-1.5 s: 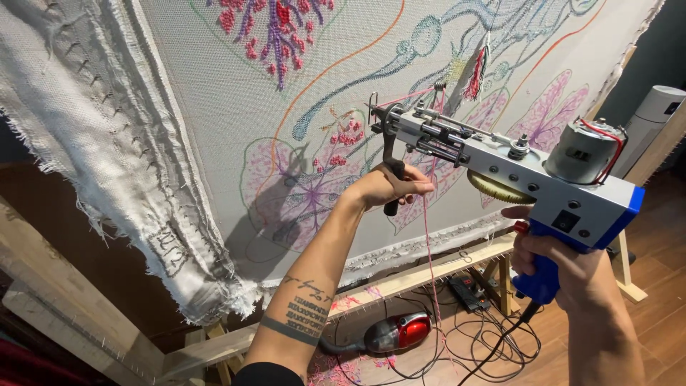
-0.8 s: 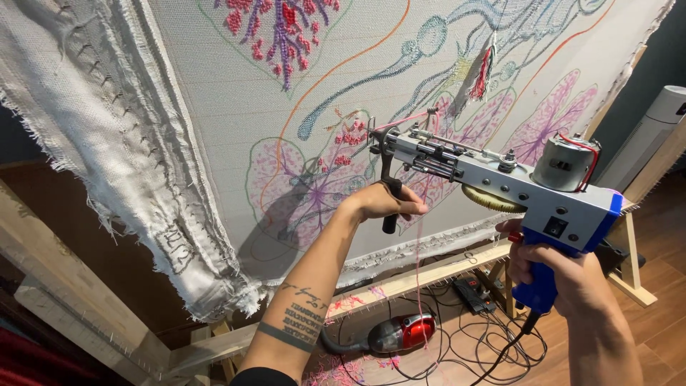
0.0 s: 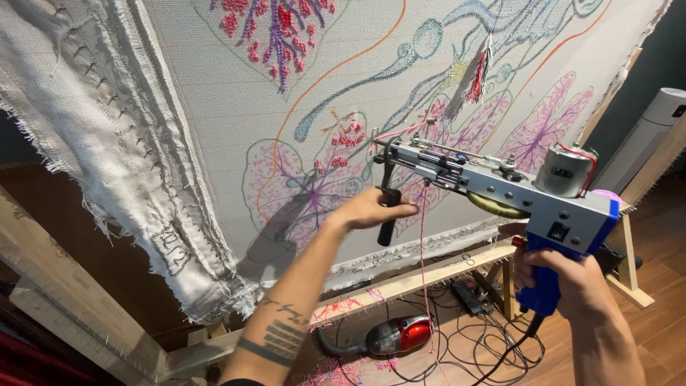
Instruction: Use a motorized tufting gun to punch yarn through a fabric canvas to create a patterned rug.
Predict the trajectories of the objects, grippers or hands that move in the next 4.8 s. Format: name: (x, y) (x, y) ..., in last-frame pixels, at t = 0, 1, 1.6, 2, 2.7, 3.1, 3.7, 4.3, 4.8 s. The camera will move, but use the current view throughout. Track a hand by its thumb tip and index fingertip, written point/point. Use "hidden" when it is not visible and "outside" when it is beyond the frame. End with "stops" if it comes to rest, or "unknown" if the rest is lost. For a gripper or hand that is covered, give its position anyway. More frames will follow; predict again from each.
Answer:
blue and silver tufting gun: (517, 197) (540, 199) (496, 184) (489, 183) (441, 172) (433, 168) (447, 161) (517, 176) (519, 177)
pink yarn strand: (422, 238) (446, 235) (428, 229) (417, 228) (412, 226) (405, 210) (413, 206) (449, 226) (446, 227)
left hand: (410, 206)/(399, 212) (344, 136)/(343, 138) (391, 179)/(382, 195) (410, 194)/(406, 195) (404, 180)/(389, 181) (392, 178)/(376, 184) (378, 172)/(375, 168) (431, 185)/(438, 184) (432, 182)/(442, 177)
right hand: (533, 259)/(510, 233) (550, 262)/(539, 245) (507, 247)/(487, 219) (495, 244)/(478, 219) (438, 225)/(439, 219) (419, 217)/(419, 214) (434, 206)/(442, 203) (528, 243)/(503, 215) (533, 248)/(507, 215)

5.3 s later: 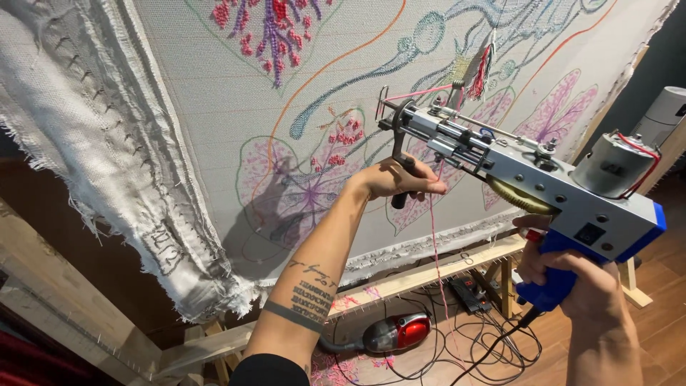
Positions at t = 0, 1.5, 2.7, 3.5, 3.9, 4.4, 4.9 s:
blue and silver tufting gun: (536, 184) (494, 186) (478, 181) (438, 170) (490, 191) (503, 240) (465, 260)
pink yarn strand: (434, 227) (413, 237) (409, 228) (400, 213) (418, 224) (426, 264) (401, 272)
left hand: (442, 191)/(437, 195) (421, 198)/(425, 202) (410, 185)/(416, 185) (388, 166)/(388, 165) (414, 180)/(416, 189) (415, 226)/(422, 232) (388, 237)/(384, 262)
right hand: (551, 262)/(536, 215) (513, 253)/(487, 224) (491, 244)/(469, 218) (434, 222)/(434, 208) (505, 250)/(486, 224) (521, 302)/(497, 278) (483, 319)/(466, 293)

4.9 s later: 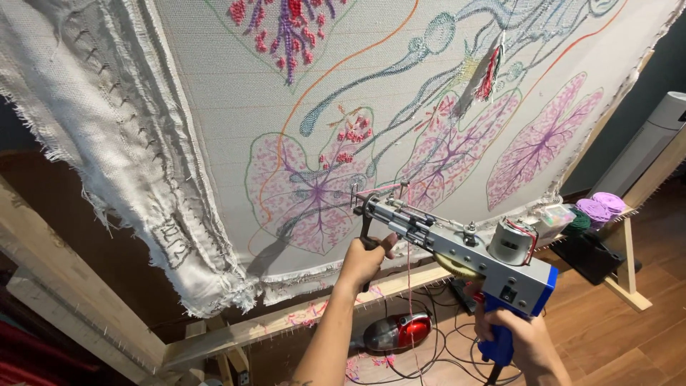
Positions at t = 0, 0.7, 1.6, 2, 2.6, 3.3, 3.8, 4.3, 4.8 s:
blue and silver tufting gun: (474, 259) (465, 241) (473, 244) (465, 236) (459, 231) (412, 209) (405, 219) (402, 224) (417, 218)
pink yarn strand: (408, 270) (415, 252) (417, 252) (419, 250) (420, 250) (399, 251) (380, 166) (374, 171) (389, 157)
left hand: (396, 235)/(391, 260) (375, 230)/(373, 232) (385, 234)/(383, 232) (382, 232)/(377, 225) (377, 228)/(376, 222) (349, 208)/(349, 202) (355, 204)/(357, 206) (357, 210)/(351, 207) (330, 199)/(323, 198)
right hand: (491, 319)/(474, 293) (473, 298)/(461, 269) (485, 300)/(476, 278) (477, 291)/(467, 267) (470, 285)/(466, 265) (423, 257)/(424, 248) (448, 262)/(436, 217) (444, 264)/(430, 220) (408, 264)/(404, 250)

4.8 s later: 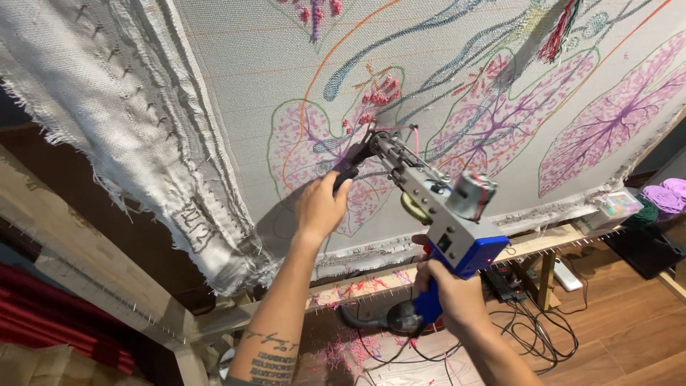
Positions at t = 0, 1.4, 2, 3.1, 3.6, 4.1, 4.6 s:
blue and silver tufting gun: (442, 214) (444, 198) (435, 200) (441, 208) (452, 200) (445, 203) (443, 201)
left hand: (346, 183)/(339, 181) (346, 170)/(334, 169) (354, 183)/(346, 180) (352, 185)/(342, 178) (353, 181)/(343, 179) (357, 183)/(348, 178) (366, 188)/(359, 184)
right hand: (426, 267)/(422, 249) (428, 247)/(414, 224) (446, 262)/(443, 242) (428, 264)/(420, 242) (433, 254)/(423, 231) (439, 262)/(435, 243) (455, 255)/(448, 227)

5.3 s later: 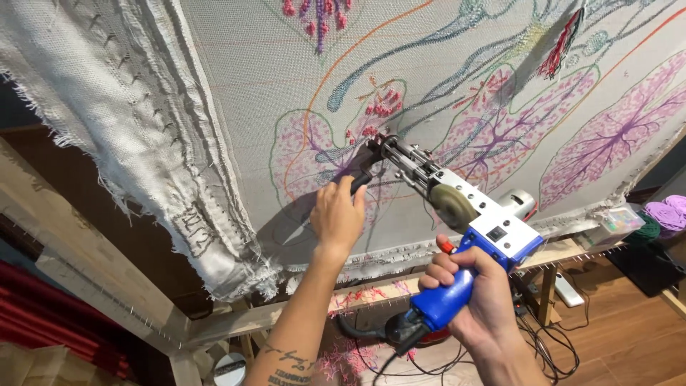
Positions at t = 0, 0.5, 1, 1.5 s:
blue and silver tufting gun: (472, 212) (460, 211) (461, 215) (521, 256)
pink yarn strand: (420, 145) (431, 143) (434, 149) (467, 173)
left hand: (362, 188)/(351, 185) (366, 192)/(356, 187) (367, 195)/(358, 190) (395, 198)/(382, 184)
right hand: (454, 258)/(443, 238) (456, 271)/(448, 250) (456, 274)/(452, 255) (528, 326)/(526, 292)

